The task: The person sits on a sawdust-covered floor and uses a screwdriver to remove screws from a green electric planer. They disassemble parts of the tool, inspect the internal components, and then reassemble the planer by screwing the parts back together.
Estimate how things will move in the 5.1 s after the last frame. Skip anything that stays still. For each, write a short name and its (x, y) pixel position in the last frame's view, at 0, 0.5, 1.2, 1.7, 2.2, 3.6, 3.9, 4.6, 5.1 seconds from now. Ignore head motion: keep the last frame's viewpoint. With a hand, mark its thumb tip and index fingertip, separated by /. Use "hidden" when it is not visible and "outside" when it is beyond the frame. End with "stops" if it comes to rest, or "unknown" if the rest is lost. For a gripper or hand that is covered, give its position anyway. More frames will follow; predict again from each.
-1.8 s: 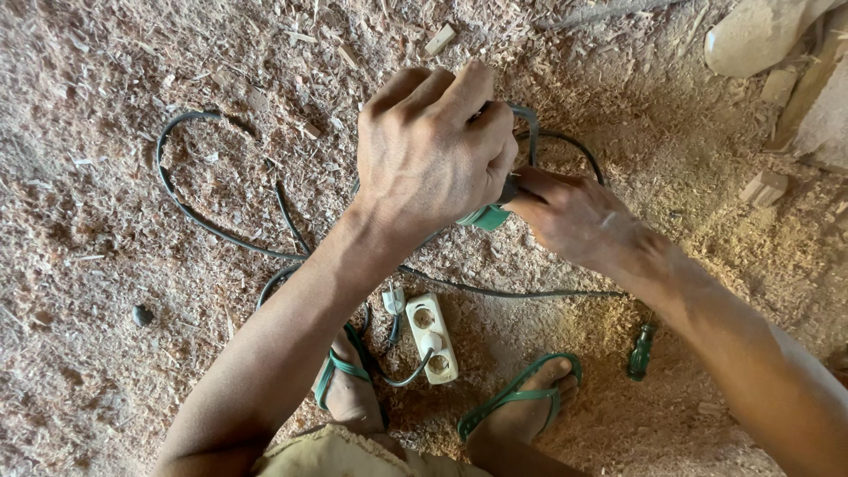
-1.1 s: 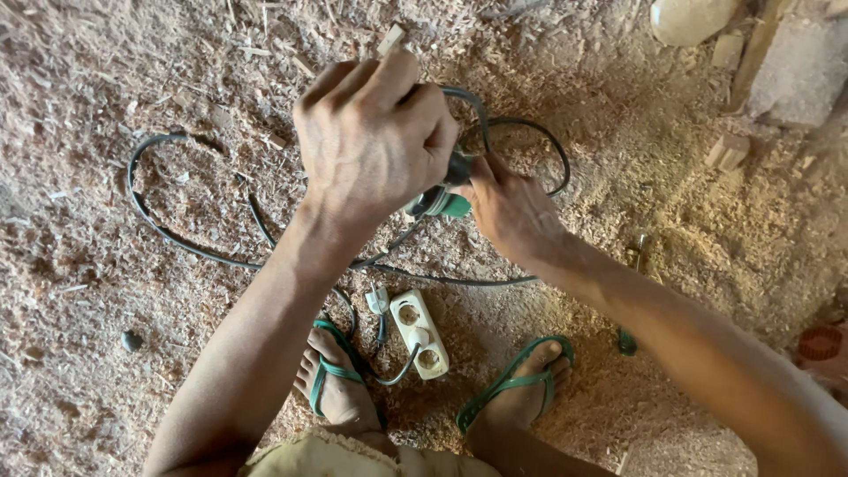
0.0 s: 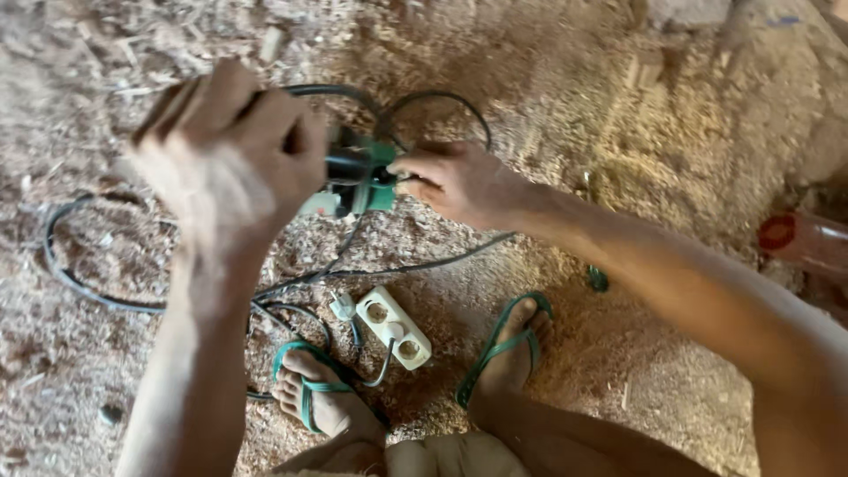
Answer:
green and black electric planer: (315, 172) (318, 168) (291, 160) (288, 158) (286, 156) (293, 157) (288, 154) (289, 148) (286, 146)
green and black handled screwdriver: (596, 273) (598, 250) (611, 168) (481, 153) (453, 140) (368, 123) (349, 125) (339, 120) (340, 117)
left hand: (275, 92)/(269, 131) (253, 92)/(253, 130) (323, 113)/(293, 130) (326, 146)/(344, 134) (336, 153)/(348, 140) (344, 162)/(350, 138) (338, 154)/(349, 135) (331, 164)/(346, 137) (328, 157)/(347, 136)
right hand: (413, 185)/(406, 175) (598, 265)/(612, 259) (611, 196)/(613, 169) (514, 179)/(508, 139) (497, 154)/(504, 131) (411, 141)/(415, 101) (410, 114)/(411, 50) (382, 109)/(383, 46) (369, 103)/(355, 47)

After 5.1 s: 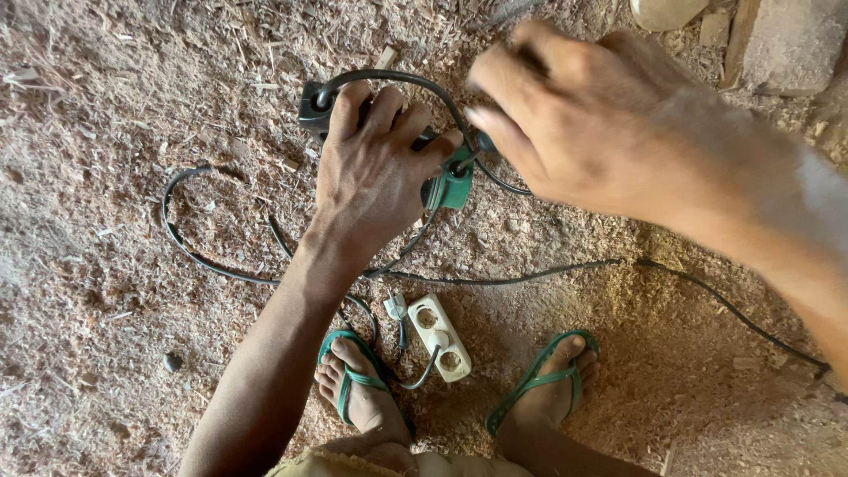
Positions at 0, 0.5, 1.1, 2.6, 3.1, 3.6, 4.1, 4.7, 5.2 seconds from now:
green and black electric planer: (388, 155) (387, 155) (386, 156) (385, 153) (388, 155) (392, 157) (388, 155) (376, 153) (375, 176)
green and black handled screwdriver: (485, 139) (493, 133) (489, 139) (512, 138) (508, 128) (510, 129) (502, 137) outside hidden
left hand: (422, 170)/(443, 154) (426, 175)/(443, 155) (433, 172)/(450, 128) (420, 161)/(444, 136) (407, 166)/(446, 143) (413, 167)/(443, 154) (420, 162)/(439, 149) (418, 170)/(404, 113) (419, 184)/(401, 129)
right hand: (484, 128)/(482, 79) (500, 132)/(476, 75) (488, 129)/(504, 87) (514, 138)/(544, 129) (504, 138)/(525, 89) (536, 133)/(532, 92) (525, 147)/(526, 113) (772, 164)/(785, 125) (686, 91)/(701, 43)

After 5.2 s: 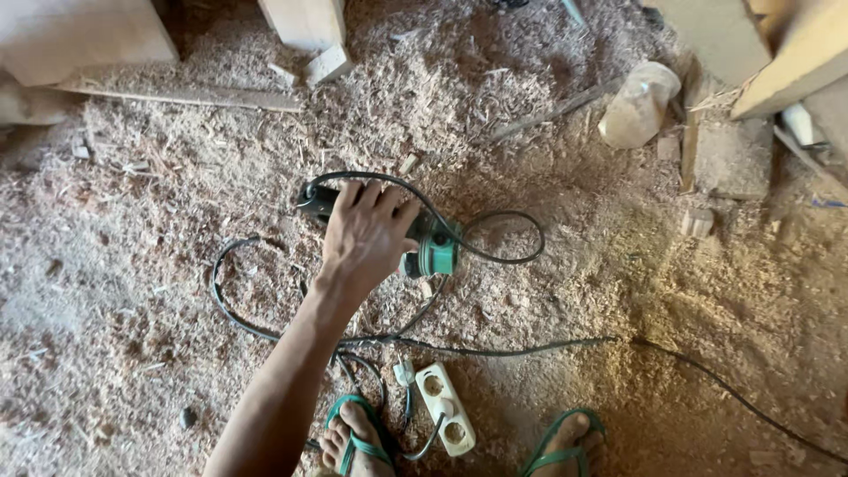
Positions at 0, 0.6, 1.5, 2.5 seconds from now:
green and black electric planer: (387, 236) (389, 243) (464, 309) outside
left hand: (420, 243)/(408, 203) (397, 252)/(392, 212) (468, 340)/(456, 327) outside
right hand: (597, 174)/(603, 145) (570, 138)/(577, 99) (672, 379)/(675, 390) outside

